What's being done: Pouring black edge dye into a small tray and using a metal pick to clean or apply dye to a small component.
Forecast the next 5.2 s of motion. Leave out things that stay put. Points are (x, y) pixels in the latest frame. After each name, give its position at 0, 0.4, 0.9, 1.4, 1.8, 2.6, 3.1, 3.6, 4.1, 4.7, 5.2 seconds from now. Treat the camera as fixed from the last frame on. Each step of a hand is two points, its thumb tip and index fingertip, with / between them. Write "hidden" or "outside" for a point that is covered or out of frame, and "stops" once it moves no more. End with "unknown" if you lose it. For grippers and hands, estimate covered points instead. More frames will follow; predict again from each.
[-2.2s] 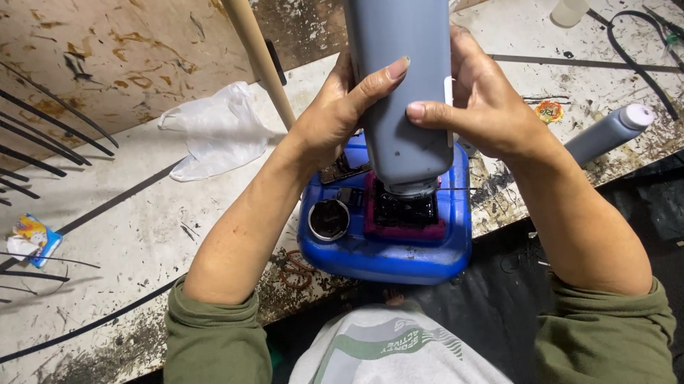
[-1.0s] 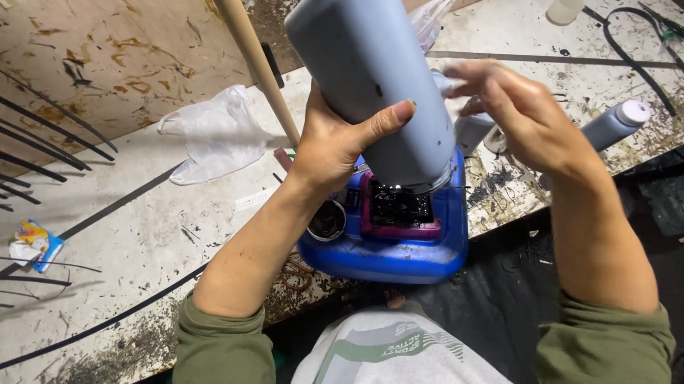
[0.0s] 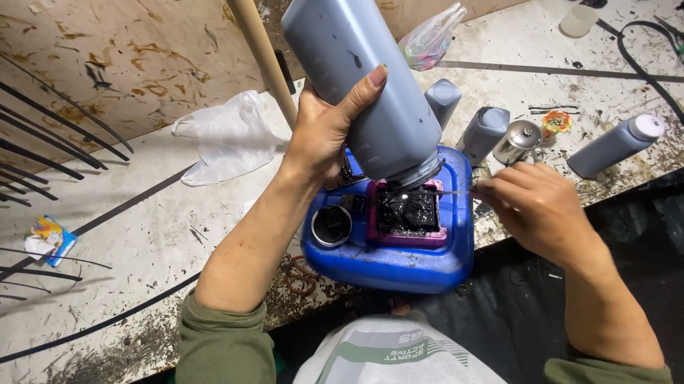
large grey dye bottle: (363, 87) (373, 86) (379, 88) (373, 92) (356, 78) (364, 82) (366, 83) (354, 81) (366, 84) (368, 89) (339, 81)
thin metal pick: (447, 192) (462, 191) (452, 185) (456, 194) (452, 194) (439, 184) (444, 188) (451, 191) (442, 182) (435, 194) (437, 189)
left hand: (377, 75)/(369, 57) (378, 75)/(375, 60) (383, 81)/(376, 63) (386, 88)/(368, 60) (365, 77)/(348, 49) (394, 97)/(363, 67) (396, 99)/(372, 69) (373, 97)/(357, 53) (394, 102)/(373, 61) (386, 105)/(361, 56) (354, 100)/(331, 46)
right hand: (488, 194)/(480, 188) (493, 182)/(496, 180) (481, 179)/(478, 177) (497, 190)/(489, 185) (475, 204)/(480, 203) (444, 181)/(445, 184) (452, 190)/(451, 191) (472, 201)/(473, 197) (444, 184)/(444, 185) (434, 196)/(437, 205) (455, 192)/(454, 196)

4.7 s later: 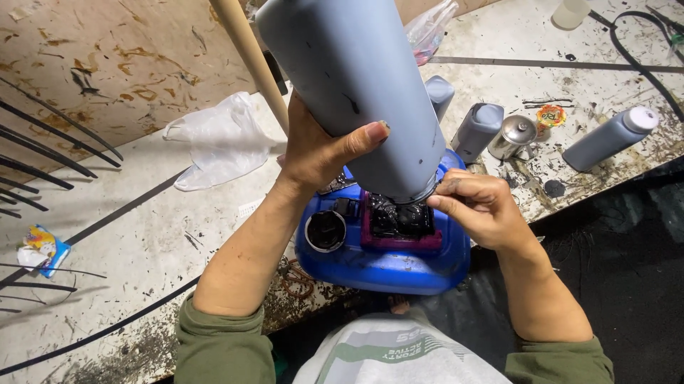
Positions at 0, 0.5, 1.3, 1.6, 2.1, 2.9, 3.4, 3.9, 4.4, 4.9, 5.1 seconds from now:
large grey dye bottle: (355, 94) (324, 86) (360, 96) (366, 97) (365, 99) (373, 104) (375, 105) (367, 111) stops
thin metal pick: (427, 197) (430, 191) (431, 204) (435, 205) (457, 201) (446, 208) (455, 207) (448, 205) (425, 223) (435, 217) (426, 224)
left hand: (373, 110)/(347, 59) (339, 106)/(316, 49) (374, 120)/(340, 58) (386, 123)/(352, 62) (386, 125)/(358, 61) (395, 129)/(366, 66) (396, 134)/(367, 64) (389, 137)/(361, 72) stops
right hand: (427, 198)/(431, 207) (449, 193)/(448, 196) (437, 213)/(442, 205) (443, 214)/(448, 204) (490, 201)/(499, 201) (457, 215)/(457, 208) (480, 210)/(481, 209) (468, 209)/(463, 205) (460, 233)/(457, 224) (471, 230)/(465, 221) (459, 235)/(458, 228)

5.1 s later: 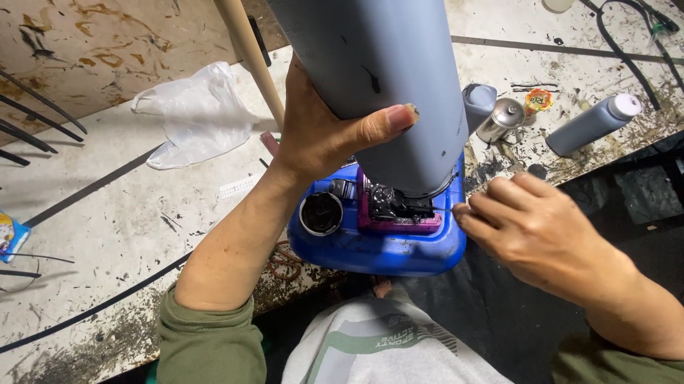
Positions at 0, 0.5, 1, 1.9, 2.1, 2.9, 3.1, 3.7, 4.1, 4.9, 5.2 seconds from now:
large grey dye bottle: (379, 80) (375, 78) (381, 81) (381, 81) (380, 80) (394, 85) (386, 84) (381, 90) (375, 82) (401, 64) (410, 62)
thin metal pick: (430, 208) (429, 193) (435, 197) (443, 198) (444, 187) (444, 205) (436, 210) (426, 211) (441, 192) (450, 200) (450, 200)
left hand: (409, 112)/(379, 41) (406, 108)/(373, 37) (414, 113)/(384, 40) (413, 117)/(379, 35) (415, 119)/(383, 39) (427, 124)/(395, 37) (420, 122)/(390, 40) (410, 123)/(372, 48) (406, 118)/(371, 35) (437, 118)/(412, 30) (421, 13)/(427, 18)
right hand: (464, 219)/(463, 212) (445, 196)/(443, 194) (454, 202)/(460, 205) (469, 209)/(457, 196) (465, 196)/(455, 182) (469, 215)/(464, 209) (468, 218)/(460, 209) (459, 223)/(452, 215) (466, 204)/(453, 193) (497, 143)/(513, 141) (452, 96)/(424, 80)

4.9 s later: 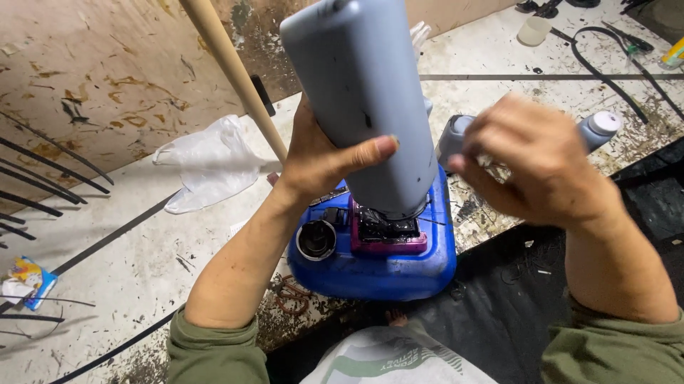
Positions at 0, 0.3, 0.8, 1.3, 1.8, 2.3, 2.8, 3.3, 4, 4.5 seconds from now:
large grey dye bottle: (366, 105) (377, 102) (417, 90) (469, 89) (501, 116) (502, 155) (456, 182) (471, 185) (468, 172) (468, 172)
thin metal pick: (427, 221) (427, 221) (427, 221) (427, 221) (427, 221) (427, 221) (427, 221) (427, 221) (427, 221) (406, 204)
left hand: (390, 144)/(368, 79) (366, 68)/(387, 68) (359, 60)/(388, 88) (350, 119)/(358, 97) (376, 181)/(390, 158) (387, 220)/(398, 196) (396, 254)/(397, 228) (343, 235)/(341, 206) (349, 245)/(298, 225) (335, 253)/(299, 223)
right hand: (451, 161)/(466, 159) (417, 126)/(381, 115) (427, 135)/(441, 34) (467, 128)/(487, 33) (490, 142)/(519, 78) (484, 172)/(535, 134) (445, 190)/(483, 170) (464, 192)/(505, 175) (466, 247)/(486, 197) (423, 211)/(428, 207)

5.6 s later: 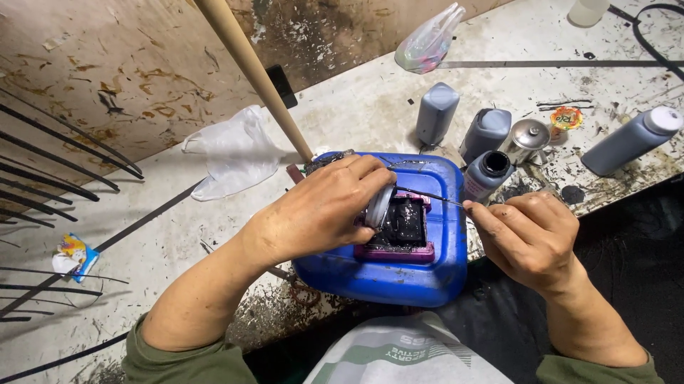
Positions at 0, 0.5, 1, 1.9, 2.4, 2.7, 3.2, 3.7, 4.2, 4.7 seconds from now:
thin metal pick: (432, 196) (441, 210) (437, 200) (432, 203) (442, 190) (428, 204) (436, 211) (443, 209) (422, 218) (422, 214)
left hand: (364, 233)/(387, 186) (356, 210)/(386, 188) (360, 215)/(396, 183) (364, 214)/(394, 183) (354, 204)/(394, 178) (377, 192)/(397, 183) (375, 192)/(393, 185) (377, 198)/(395, 190) (378, 199)/(397, 190) (366, 226)/(393, 186)
right hand: (469, 207)/(471, 206) (479, 215)/(485, 216) (476, 208)/(473, 207) (462, 201)/(469, 200) (483, 198)/(483, 200) (464, 213)/(462, 210) (458, 222)/(460, 218) (474, 214)/(482, 215) (453, 218)/(456, 218) (451, 211)/(448, 214)

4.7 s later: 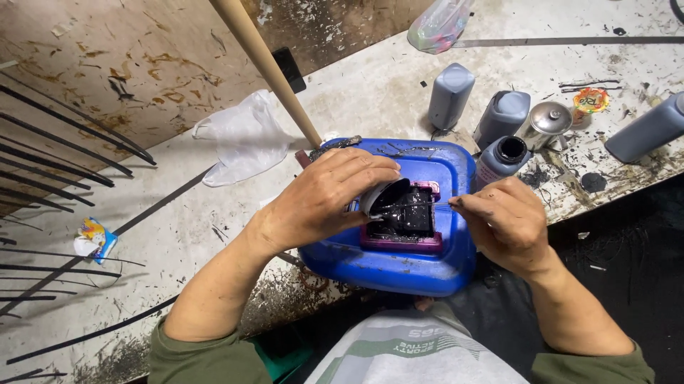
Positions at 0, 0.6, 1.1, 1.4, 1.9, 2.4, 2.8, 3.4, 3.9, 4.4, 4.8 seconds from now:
thin metal pick: (430, 204) (452, 190) (436, 206) (448, 196) (431, 211) (437, 210) (453, 200) (431, 213) (444, 197) (439, 213) (427, 204)
round dye-stained bottle cap: (385, 196) (381, 204) hidden hidden hidden (397, 186) (399, 185) (400, 187) (385, 201) (387, 195) (394, 183)
left hand: (372, 215)/(400, 175) (383, 187)/(405, 180) (392, 189)/(407, 183) (396, 189)/(407, 183) (394, 192)/(403, 184) (394, 190)/(401, 184) (395, 188)/(402, 184) (397, 189)/(404, 186) (387, 187)/(394, 181) stops
right hand: (461, 200)/(458, 203) (494, 190)/(492, 193) (470, 209)/(473, 207) (482, 204)/(484, 207) (465, 214)/(466, 211) (463, 218)/(470, 216) (488, 209)/(494, 217) (462, 219)/(465, 216) (475, 206)/(482, 206) (471, 218)/(475, 216) (456, 208)/(460, 203)

